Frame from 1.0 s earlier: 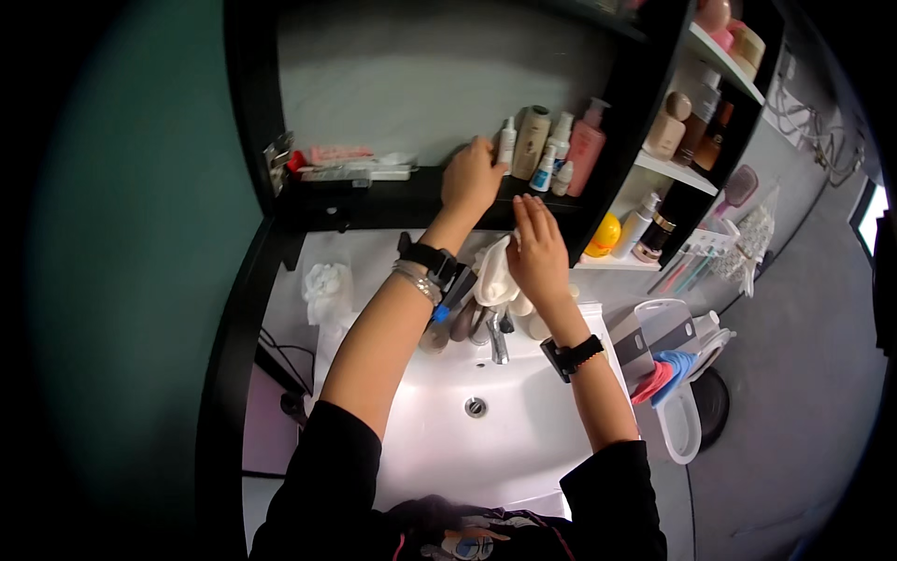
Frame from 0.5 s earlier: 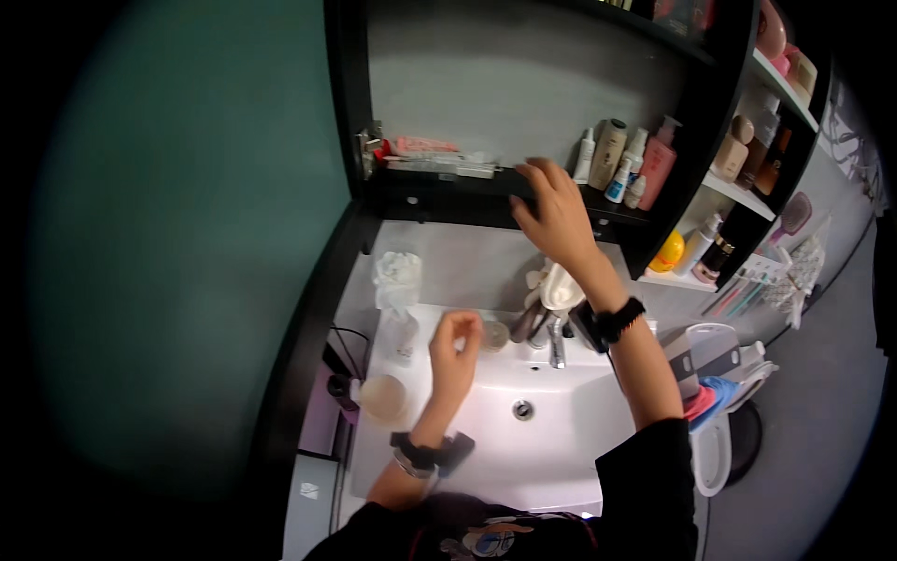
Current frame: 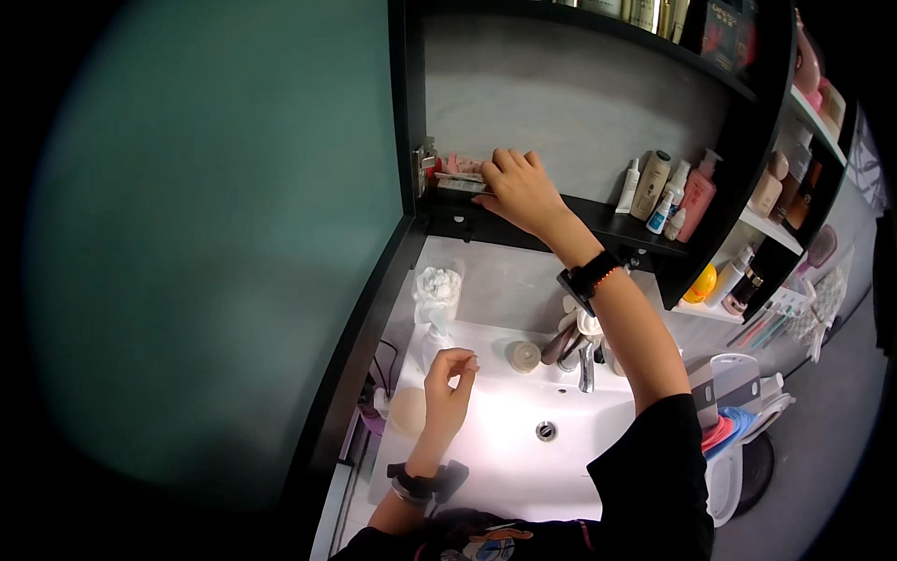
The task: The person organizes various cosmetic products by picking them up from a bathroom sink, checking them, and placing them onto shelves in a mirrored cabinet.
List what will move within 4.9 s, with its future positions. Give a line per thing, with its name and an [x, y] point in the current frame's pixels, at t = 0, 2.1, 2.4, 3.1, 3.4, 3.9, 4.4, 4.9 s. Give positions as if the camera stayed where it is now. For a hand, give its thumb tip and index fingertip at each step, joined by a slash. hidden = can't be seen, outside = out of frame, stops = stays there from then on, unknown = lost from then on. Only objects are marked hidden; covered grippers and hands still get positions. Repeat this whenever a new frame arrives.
flat makeup brush with clear handle: hidden [487, 368] [498, 382] [500, 386] [492, 387] [464, 386] [436, 391] [442, 387]
slim black and silver box: [469, 182] [523, 360] [530, 382] [531, 379] [527, 381] [486, 364] [456, 369] [462, 367]
long white box: [462, 187] [462, 187] [462, 187] [462, 187] [462, 187] [462, 187] [481, 187] [488, 191]
left hand: [472, 363]/[470, 357] [513, 360]/[511, 354] [518, 374]/[519, 359] [522, 378]/[523, 353] [516, 382]/[515, 353] [495, 382]/[492, 365] [466, 384]/[457, 367] [471, 383]/[463, 366]
right hand: [483, 197]/[488, 174] [521, 400]/[546, 385] [547, 411]/[545, 394] [538, 421]/[538, 398] [544, 420]/[538, 393] [555, 344]/[555, 336] [522, 200]/[530, 189] [530, 206]/[532, 192]

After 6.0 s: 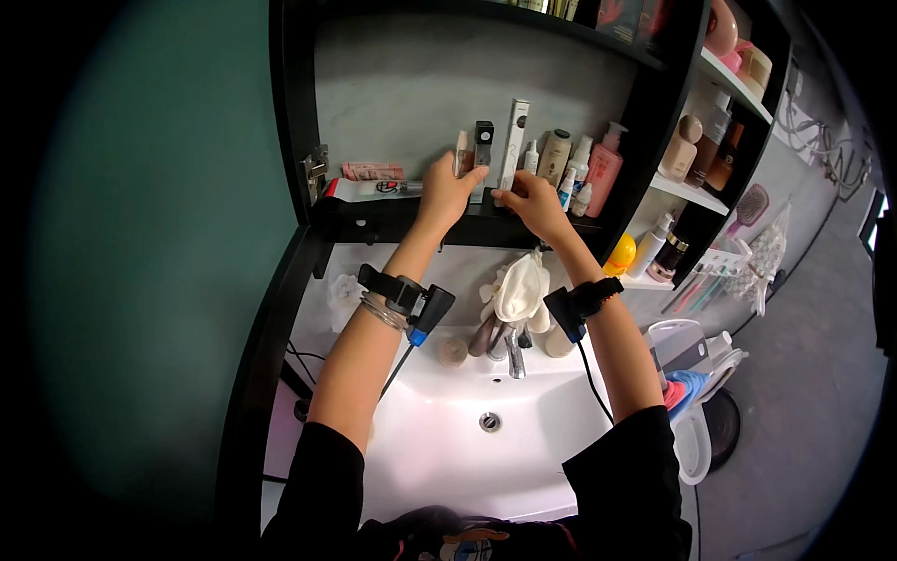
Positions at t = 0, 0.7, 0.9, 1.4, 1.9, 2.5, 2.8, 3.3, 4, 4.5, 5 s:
flat makeup brush with clear handle: [461, 163] [459, 165] [455, 167] [454, 168] [437, 177] [416, 413] [408, 419] [416, 421] [404, 406] [389, 416] [380, 422]
slim black and silver box: [481, 158] [480, 151] [479, 152] [475, 147] [457, 152] [402, 356] [390, 370] [396, 368] [371, 384] [348, 388] [339, 396]
long white box: [513, 146] [497, 143] [496, 144] [501, 143] [509, 128] [422, 151] [416, 158] [490, 158] [443, 378] [461, 213] [462, 182]
clear brush packet with red top: [376, 188] [376, 188] [376, 188] [376, 188] [376, 188] [376, 188] [380, 186] [413, 194] [389, 363] [381, 375] [369, 380]
left hand: [483, 168]/[471, 162] [475, 176]/[464, 162] [474, 177]/[465, 166] [477, 175]/[465, 165] [464, 183]/[445, 184] [422, 364]/[413, 351] [416, 374]/[408, 362] [421, 370]/[413, 363] [393, 368]/[379, 360] [377, 374]/[368, 367] [371, 382]/[361, 373]
right hand: [494, 193]/[508, 193] [490, 183]/[492, 174] [489, 182]/[492, 172] [489, 177]/[500, 175] [505, 162]/[509, 158] [423, 184]/[446, 182] [421, 197]/[440, 179] [473, 206]/[480, 192] [443, 399]/[445, 372] [494, 231]/[494, 212] [479, 185]/[475, 175]

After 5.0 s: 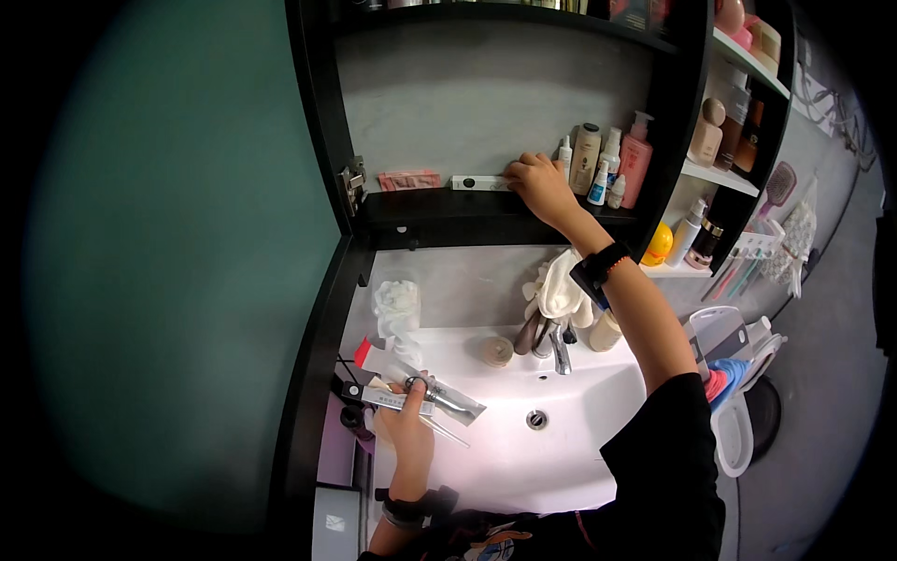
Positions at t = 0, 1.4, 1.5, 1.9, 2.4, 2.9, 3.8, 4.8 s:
flat makeup brush with clear handle: [429, 424] [460, 425] [461, 424] [478, 439] [430, 391] hidden hidden hidden
slim black and silver box: [387, 400] [420, 394] [421, 391] [435, 389] [445, 365] [460, 218] [480, 174] [491, 189]
clear brush packet with red top: [418, 383] [443, 371] [445, 372] [449, 369] [457, 398] [440, 390] [424, 388] hidden
left hand: [419, 385]/[409, 376] [457, 384]/[442, 367] [460, 386]/[447, 367] [477, 394]/[455, 381] [469, 391]/[443, 362] [466, 400]/[436, 368] [449, 394]/[421, 369] unknown
right hand: [514, 185]/[510, 175] [474, 405]/[467, 360] [471, 397]/[464, 357] [450, 406]/[457, 386] [451, 382]/[466, 370] [470, 251]/[481, 223] [496, 166]/[496, 161] [505, 174]/[505, 168]

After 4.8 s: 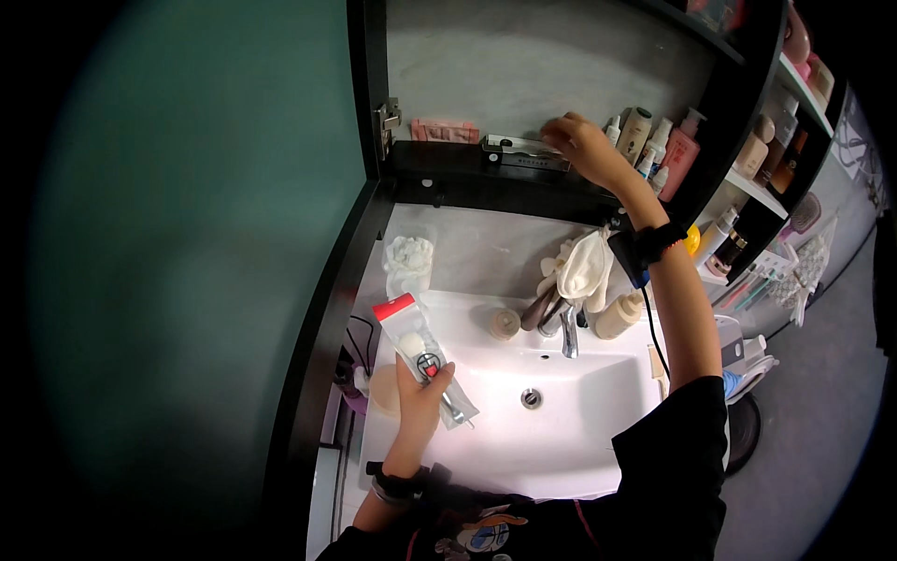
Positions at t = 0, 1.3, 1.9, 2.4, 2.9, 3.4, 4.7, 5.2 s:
clear brush packet with red top: hidden [433, 360] [430, 360] [423, 360] [432, 360] [430, 362] [484, 367] [490, 367]
right hand: [546, 143]/[546, 136] [549, 154]/[544, 137] [541, 148]/[532, 130] [501, 158]/[493, 154] [559, 139]/[555, 130] [555, 142]/[551, 132] [501, 405]/[506, 391] [519, 395]/[522, 382]

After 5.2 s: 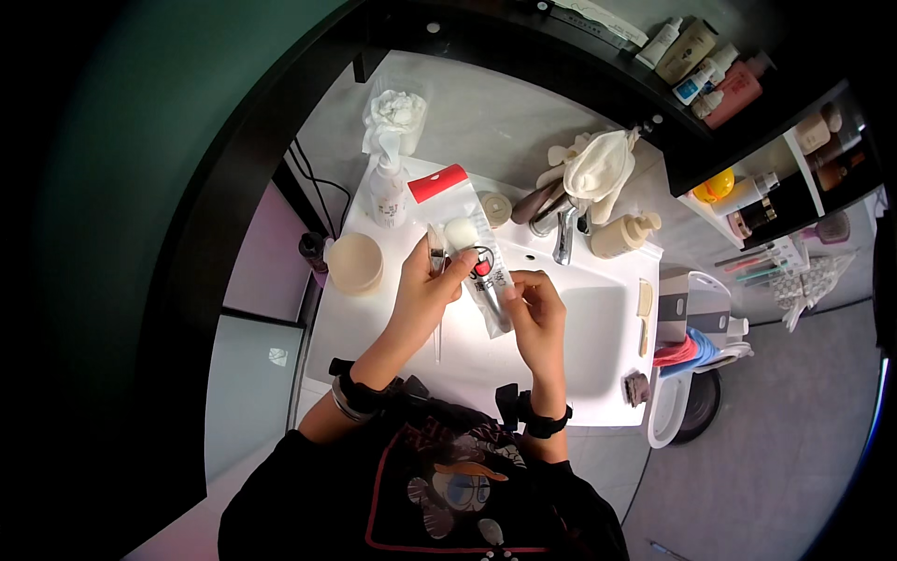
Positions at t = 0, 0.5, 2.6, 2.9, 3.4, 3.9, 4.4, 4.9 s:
flat makeup brush with clear handle: [437, 266] [446, 275] [469, 226] [452, 211] [427, 267] [424, 276] [463, 280] [497, 195]
clear brush packet with red top: [469, 251] [537, 244] [553, 238] [507, 239] [498, 274] [503, 277] [507, 279] [563, 198]
left hand: [471, 251]/[468, 242] [436, 239]/[443, 247] [484, 181]/[494, 211] [486, 188]/[485, 189] [453, 249]/[451, 198] [450, 260]/[449, 220] [489, 265]/[491, 226] [553, 213]/[540, 159]
right hand: [499, 293]/[504, 278] [525, 292]/[540, 276] [542, 297]/[551, 278] [516, 316]/[531, 287] [568, 314]/[579, 305] [573, 317]/[594, 296] [534, 303]/[543, 280] [571, 262]/[575, 256]

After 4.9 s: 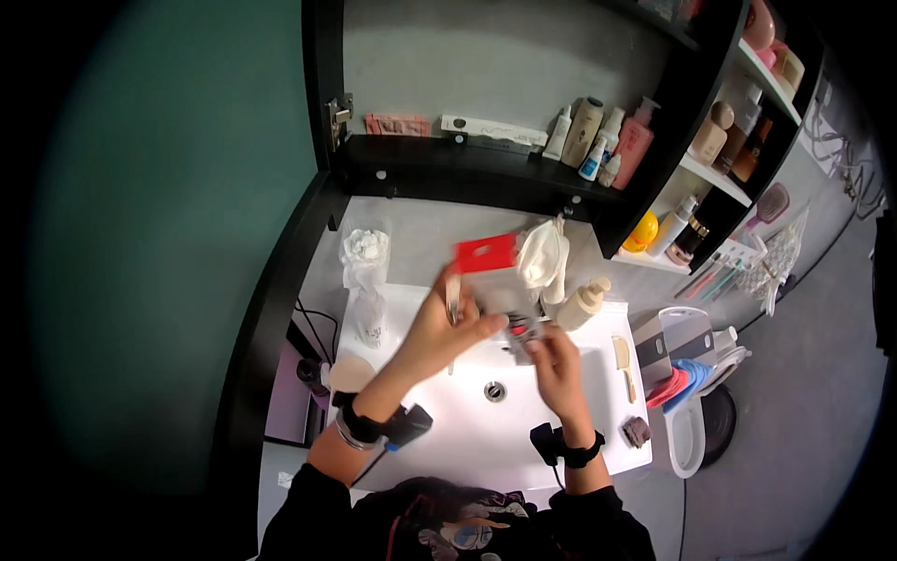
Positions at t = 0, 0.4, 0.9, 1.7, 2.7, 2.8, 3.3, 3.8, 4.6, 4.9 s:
flat makeup brush with clear handle: [453, 309] [404, 358] [369, 385] [399, 389] [382, 384] [383, 382] [372, 387] [369, 387] [381, 394] [380, 393]
slim black and silver box: [493, 143] [493, 143] [484, 147] hidden [402, 366] [408, 365] [395, 368] [391, 368] [400, 373] [402, 373]
long white box: [495, 129] [495, 129] [485, 137] hidden [406, 348] [411, 347] [398, 351] [395, 352] [404, 358] [405, 356]
clear brush packet with red top: [505, 297] [425, 336] [389, 367] [413, 364] [448, 146] [474, 122] [476, 132] stops
small white tube: [558, 135] [558, 135] [558, 135] [558, 135] [558, 135] [558, 135] [558, 135] [556, 145] [554, 161] hidden
left hand: [496, 312]/[480, 273] [426, 338]/[425, 340] [391, 362]/[389, 365] [408, 360]/[419, 370] [405, 362]/[391, 329] [408, 361]/[394, 330] [395, 365]/[382, 337] [389, 363]/[378, 336] [402, 368]/[389, 340] [403, 369]/[391, 341]
right hand: [526, 344]/[528, 338] [509, 171]/[508, 145] [502, 148]/[502, 130] [438, 360]/[426, 341] [510, 151]/[498, 137] [514, 116]/[500, 106] [500, 127]/[491, 117] [498, 130]/[503, 125] [571, 169]/[566, 160] [509, 111]/[494, 98]

